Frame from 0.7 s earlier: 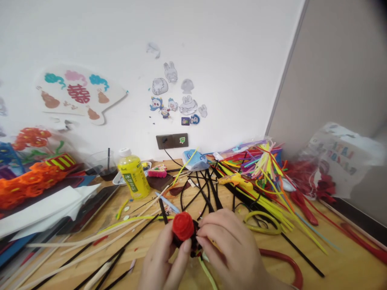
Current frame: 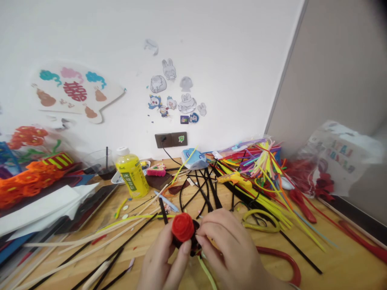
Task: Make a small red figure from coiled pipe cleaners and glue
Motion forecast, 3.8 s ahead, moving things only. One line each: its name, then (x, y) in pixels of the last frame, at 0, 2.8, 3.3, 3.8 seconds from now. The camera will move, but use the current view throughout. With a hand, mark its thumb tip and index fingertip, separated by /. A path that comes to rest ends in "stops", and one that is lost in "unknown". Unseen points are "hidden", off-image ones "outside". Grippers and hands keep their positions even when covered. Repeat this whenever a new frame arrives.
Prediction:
right hand: (206, 233)/(197, 240) (206, 225)/(209, 230) (207, 226)/(209, 231) (204, 229)/(207, 233)

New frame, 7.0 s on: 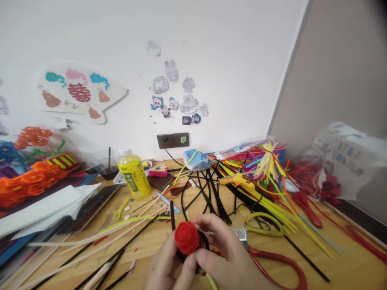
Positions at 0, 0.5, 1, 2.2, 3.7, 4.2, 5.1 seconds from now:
red pipe cleaner figure: (188, 242) (188, 241) (185, 238) (183, 235) (186, 242) (186, 242) (194, 223)
black pipe cleaner: (173, 222) (174, 222) (172, 219) (187, 237) (189, 242) (188, 242) (191, 223)
right hand: (197, 257)/(189, 234) (195, 255)/(189, 231) (194, 255)/(189, 229) (186, 267)/(181, 216) (193, 273)/(184, 217) (193, 273)/(185, 218) (200, 243)/(191, 211)

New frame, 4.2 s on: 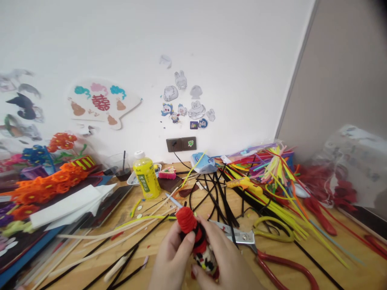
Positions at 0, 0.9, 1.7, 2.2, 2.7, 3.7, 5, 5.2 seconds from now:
red pipe cleaner figure: (196, 239) (204, 222) (202, 227) (200, 230) (200, 231) (201, 210) (202, 211) (203, 214)
black pipe cleaner: (198, 239) (201, 222) (198, 236) (198, 241) (200, 243) (197, 217) (198, 219) (204, 218)
left hand: (196, 229)/(196, 218) (189, 221)/(191, 212) (198, 231)/(195, 212) (198, 240)/(199, 224) (194, 237)/(195, 216) (197, 220)/(202, 230) (193, 219)/(201, 237) (193, 220)/(207, 240)
right hand: (203, 269)/(194, 217) (209, 241)/(200, 211) (209, 249)/(194, 221) (209, 253)/(194, 234) (213, 247)/(198, 229) (219, 224)/(210, 213) (222, 206)/(220, 194) (220, 208)/(222, 183)

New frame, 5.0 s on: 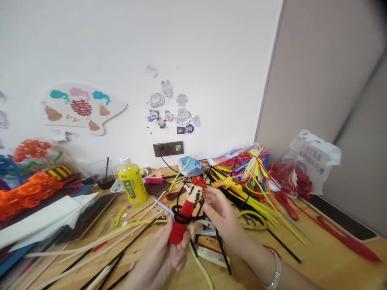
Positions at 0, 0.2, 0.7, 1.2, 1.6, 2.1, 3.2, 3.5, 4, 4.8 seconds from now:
red pipe cleaner figure: (187, 210) (188, 212) (197, 215) (190, 223) (192, 221) (188, 212) (192, 214) stops
black pipe cleaner: (183, 217) (189, 216) (192, 218) (190, 216) (191, 212) (188, 201) (188, 203) (189, 202) (191, 198) (193, 201)
left hand: (178, 218)/(186, 233) (179, 218)/(192, 236) (190, 224)/(192, 218) (194, 235)/(175, 219) (193, 236)/(181, 224) (184, 221)/(180, 223) (189, 231)/(185, 227) (186, 238)/(183, 224) (185, 240)/(183, 224) (184, 243)/(183, 228)
right hand: (205, 204)/(204, 193) (203, 206)/(205, 184) (198, 207)/(208, 190) (197, 209)/(203, 204) (199, 206)/(204, 201) (202, 212)/(209, 186) (200, 225)/(196, 230) (199, 225)/(196, 233) (193, 226)/(195, 228) (190, 227)/(191, 213)

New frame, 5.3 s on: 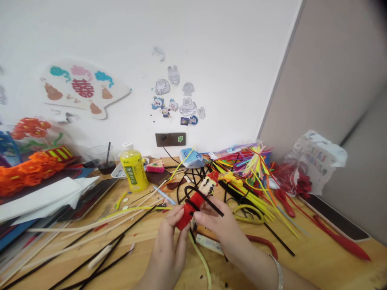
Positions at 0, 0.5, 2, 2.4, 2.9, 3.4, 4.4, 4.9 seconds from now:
black pipe cleaner: (195, 190) (196, 192) (198, 192) (190, 203) (186, 206) (188, 209) (191, 206) (184, 209)
left hand: (184, 227)/(184, 212) (185, 228)/(188, 215) (185, 231)/(187, 217) (188, 218)/(183, 211) (183, 211)/(184, 214) unknown
right hand: (193, 215)/(193, 201) (194, 215)/(194, 203) (193, 215)/(194, 203) (196, 207)/(196, 208) (192, 216)/(194, 217) (195, 213)/(195, 213) (195, 213)/(196, 213) (190, 221)/(186, 226)

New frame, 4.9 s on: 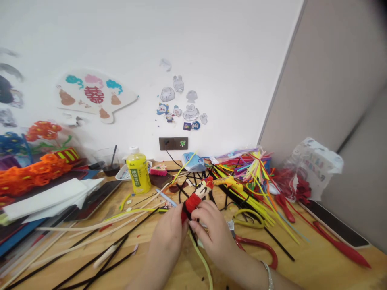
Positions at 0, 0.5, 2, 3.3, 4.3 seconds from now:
right hand: (192, 222)/(189, 227) (198, 213)/(198, 217) (194, 214)/(192, 211) (194, 219)/(195, 222) (191, 222)/(189, 215)

